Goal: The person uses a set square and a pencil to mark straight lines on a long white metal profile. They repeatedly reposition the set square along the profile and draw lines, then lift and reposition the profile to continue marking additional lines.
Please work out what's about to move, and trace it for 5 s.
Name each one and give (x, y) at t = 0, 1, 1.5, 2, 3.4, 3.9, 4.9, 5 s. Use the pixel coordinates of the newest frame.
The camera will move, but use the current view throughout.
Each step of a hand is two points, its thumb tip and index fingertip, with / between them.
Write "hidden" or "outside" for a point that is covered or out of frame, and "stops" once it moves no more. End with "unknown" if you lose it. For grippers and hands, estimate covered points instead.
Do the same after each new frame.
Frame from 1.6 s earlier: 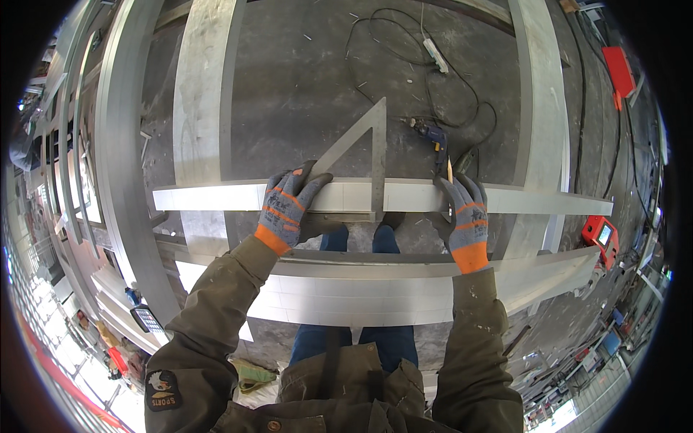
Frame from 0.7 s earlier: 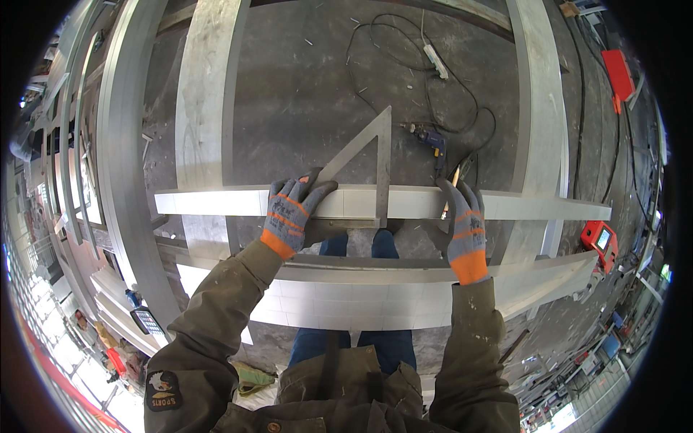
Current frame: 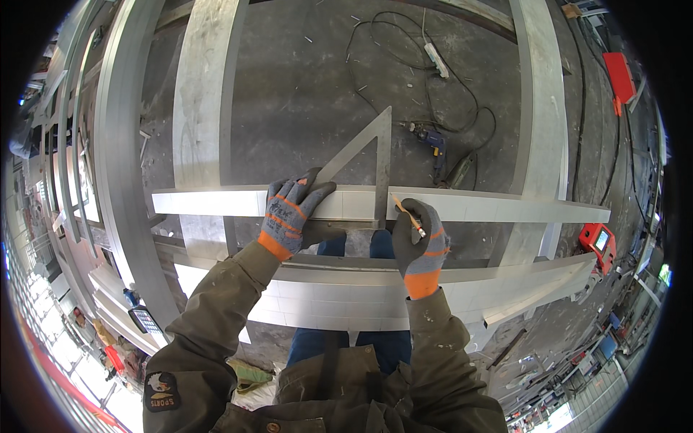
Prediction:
metal triangular set square: (383, 168) (384, 169) (383, 169) (421, 170) (415, 170) (414, 170) (443, 172) (444, 171)
wooden pencil: (409, 215) (408, 215) (430, 241) (457, 222) (443, 219) (444, 235) (480, 214) (481, 214)
left hand: (335, 231)/(330, 185) (339, 232)/(332, 187) (338, 232)/(332, 186) (373, 231)/(371, 185) (371, 235)/(366, 188) (370, 234)/(366, 188) (395, 234)/(396, 188) (397, 233)/(397, 188)
right hand: (404, 216)/(406, 204) (401, 218)/(405, 204) (427, 236)/(426, 231) (456, 218)/(453, 211) (438, 215)/(441, 206) (439, 231)/(442, 224) (479, 211)/(476, 204) (479, 211)/(476, 203)

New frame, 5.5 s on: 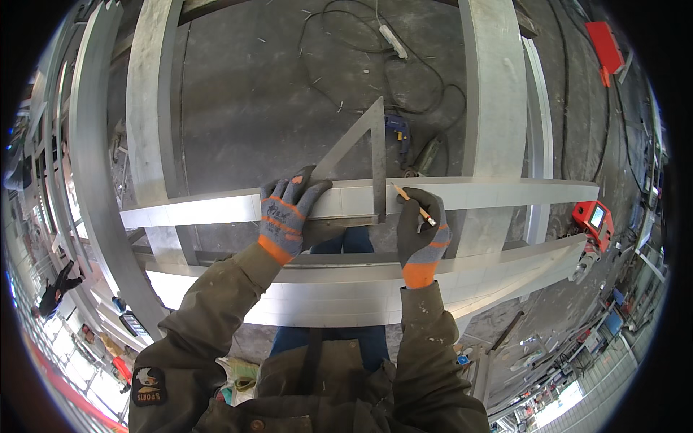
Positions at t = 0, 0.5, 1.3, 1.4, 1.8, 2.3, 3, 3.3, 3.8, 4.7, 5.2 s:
metal triangular set square: (378, 160) (377, 159) (377, 159) (377, 158) (377, 159) (375, 158) (406, 156) (408, 159) (416, 158) stops
wooden pencil: (415, 206) (413, 204) (411, 206) (410, 207) (408, 207) (410, 232) (465, 207) (465, 204) (451, 209) (444, 209) (442, 209)
left hand: (337, 229)/(325, 184) (335, 230)/(324, 184) (334, 230)/(324, 182) (335, 230)/(324, 182) (334, 231)/(324, 183) (334, 230)/(323, 185) (362, 219)/(357, 178) (367, 225)/(358, 178) (372, 226)/(363, 180) stops
right hand: (413, 201)/(409, 191) (410, 201)/(409, 191) (408, 203)/(406, 191) (406, 204)/(405, 191) (404, 205)/(404, 193) (407, 227)/(407, 220) (473, 211)/(461, 192) (463, 202)/(462, 191) (446, 207)/(446, 194) (438, 207)/(438, 195) (437, 207)/(438, 195)

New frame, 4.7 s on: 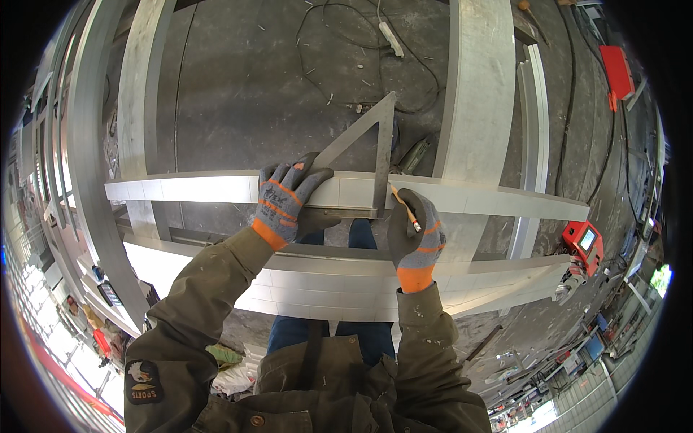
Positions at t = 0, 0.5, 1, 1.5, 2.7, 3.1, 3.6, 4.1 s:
metal triangular set square: (384, 154) (383, 154) (389, 153) (368, 150) (357, 152) stops
wooden pencil: (406, 209) (404, 209) (462, 217) (451, 175) (389, 204) (383, 208) (381, 208) hidden
left hand: (333, 221)/(326, 172) (333, 221)/(328, 172) (333, 215)/(328, 174) (298, 192)/(316, 168) (307, 217)/(300, 170) stops
right hand: (399, 206)/(401, 194) (399, 206)/(401, 193) (446, 217)/(452, 196) (441, 197)/(446, 174) (383, 206)/(386, 190) (378, 206)/(378, 192) (370, 207)/(375, 192) unknown

